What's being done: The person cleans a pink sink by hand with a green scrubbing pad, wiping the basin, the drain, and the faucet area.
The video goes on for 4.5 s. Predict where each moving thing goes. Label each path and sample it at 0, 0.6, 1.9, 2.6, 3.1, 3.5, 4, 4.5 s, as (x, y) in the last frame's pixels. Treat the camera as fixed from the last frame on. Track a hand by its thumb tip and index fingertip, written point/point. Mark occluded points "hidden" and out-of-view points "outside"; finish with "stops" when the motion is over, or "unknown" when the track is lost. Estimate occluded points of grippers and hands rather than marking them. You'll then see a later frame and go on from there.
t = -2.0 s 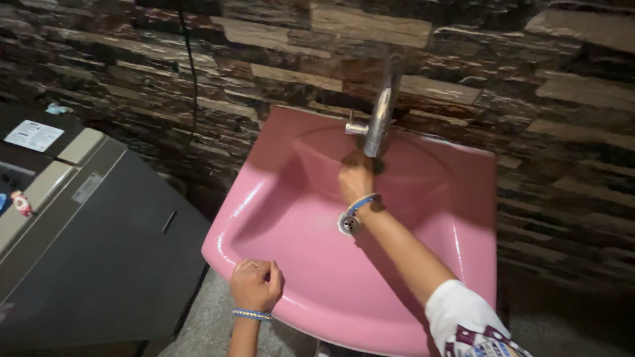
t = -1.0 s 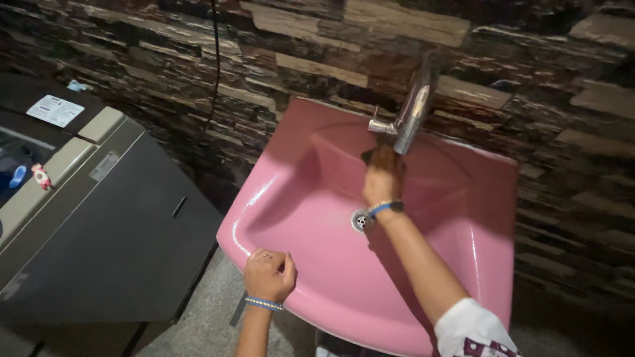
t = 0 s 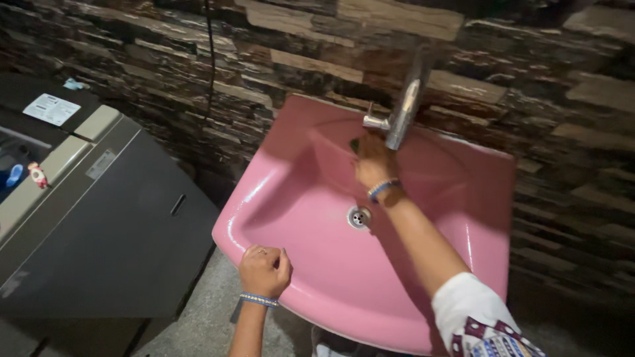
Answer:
green scrubbing pad: (363, 146) (413, 157) (361, 164) (400, 168) (365, 160) (362, 145) (342, 137) (370, 127)
left hand: (284, 250)/(280, 261) (286, 250)/(281, 262) (284, 252)/(280, 263) (310, 286)/(301, 264) (292, 203)/(284, 155) (291, 194)/(281, 144) (295, 191)/(275, 142) (298, 191)/(277, 143)
right hand: (351, 160)/(363, 135) (393, 174)/(408, 143) (350, 186)/(357, 152) (378, 189)/(397, 159) (365, 193)/(357, 159) (345, 159)/(364, 138) (331, 150)/(340, 127) (343, 133)/(378, 121)

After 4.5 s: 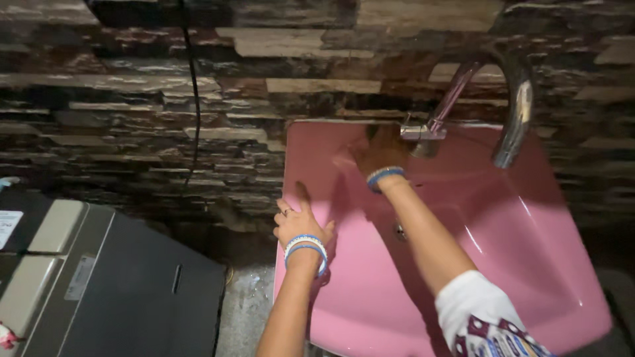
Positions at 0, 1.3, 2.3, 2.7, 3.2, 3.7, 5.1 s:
green scrubbing pad: (381, 134) (353, 135) (331, 130) (348, 130) (347, 133) (296, 133) (379, 132)
right hand: (354, 147)/(385, 126) (335, 159)/(343, 153) (318, 150)/(321, 128) (320, 145)/(332, 121) (312, 151)/(337, 116) (294, 161)/(289, 142) (345, 143)/(361, 123)

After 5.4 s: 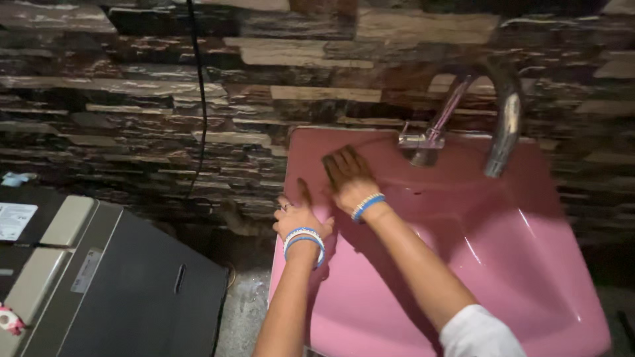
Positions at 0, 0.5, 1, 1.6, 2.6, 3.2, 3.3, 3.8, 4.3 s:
green scrubbing pad: (340, 164) (376, 140) (354, 173) (338, 164) (384, 134) (393, 164) (385, 159) (453, 168) (451, 159)
left hand: (333, 224)/(297, 177) (331, 222)/(294, 177) (330, 221)/(293, 175) (330, 222)/(295, 178) (332, 220)/(294, 175) (330, 221)/(294, 177) (332, 220)/(293, 190) (326, 221)/(292, 176) (329, 222)/(292, 177)
right hand: (326, 185)/(327, 158) (342, 150)/(362, 126) (353, 199)/(346, 171) (329, 181)/(325, 158) (357, 147)/(365, 128) (370, 197)/(386, 162) (377, 187)/(378, 158) (456, 178)/(449, 166) (433, 163)/(433, 151)

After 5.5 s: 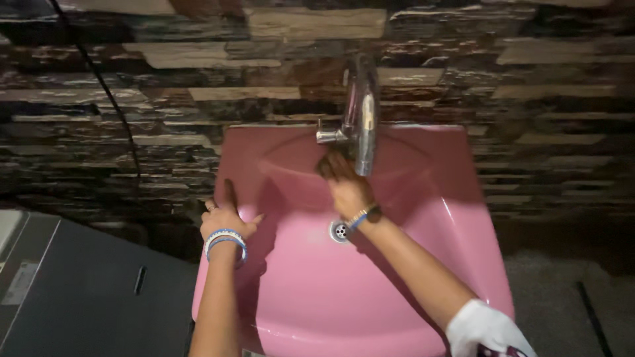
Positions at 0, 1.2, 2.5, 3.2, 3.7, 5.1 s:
green scrubbing pad: (331, 166) (347, 170) (377, 145) (331, 165) (323, 154) (341, 170)
right hand: (335, 184)/(322, 166) (360, 194)/(348, 170) (368, 168)/(354, 156) (337, 189)/(322, 167) (322, 170)/(313, 150) (354, 180)/(347, 171)

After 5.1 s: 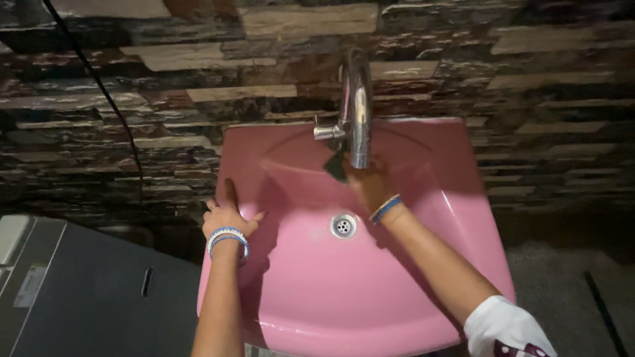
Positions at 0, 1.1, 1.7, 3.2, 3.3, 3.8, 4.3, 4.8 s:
green scrubbing pad: (340, 166) (375, 135) (367, 158) (323, 156) (337, 166) (343, 161) (384, 153) (332, 169)
right hand: (354, 175)/(347, 167) (363, 165)/(356, 143) (344, 182)/(346, 167) (326, 173)/(324, 151) (347, 178)/(342, 160) (327, 191)/(332, 179) (354, 181)/(369, 144) (308, 206)/(328, 168)

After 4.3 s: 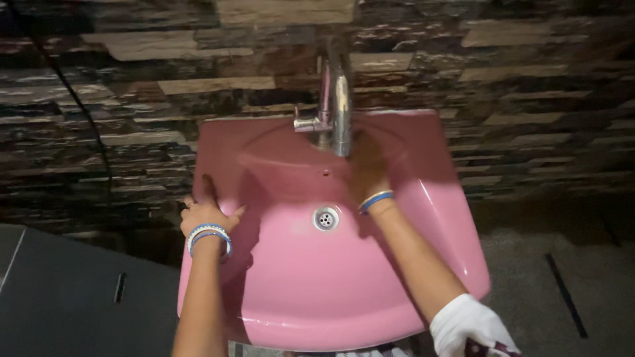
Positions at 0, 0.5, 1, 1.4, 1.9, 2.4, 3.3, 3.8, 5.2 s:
green scrubbing pad: (361, 145) (311, 162) (389, 153) (356, 169) (326, 167) (336, 182) (301, 176) (348, 183) (279, 190)
right hand: (333, 174)/(346, 136) (288, 200)/(307, 161) (351, 178)/(388, 153) (325, 184)/(351, 168) (311, 176)/(331, 169) (337, 187)/(337, 190) (299, 181)/(303, 186) (345, 182)/(348, 184) (284, 195)/(282, 194)

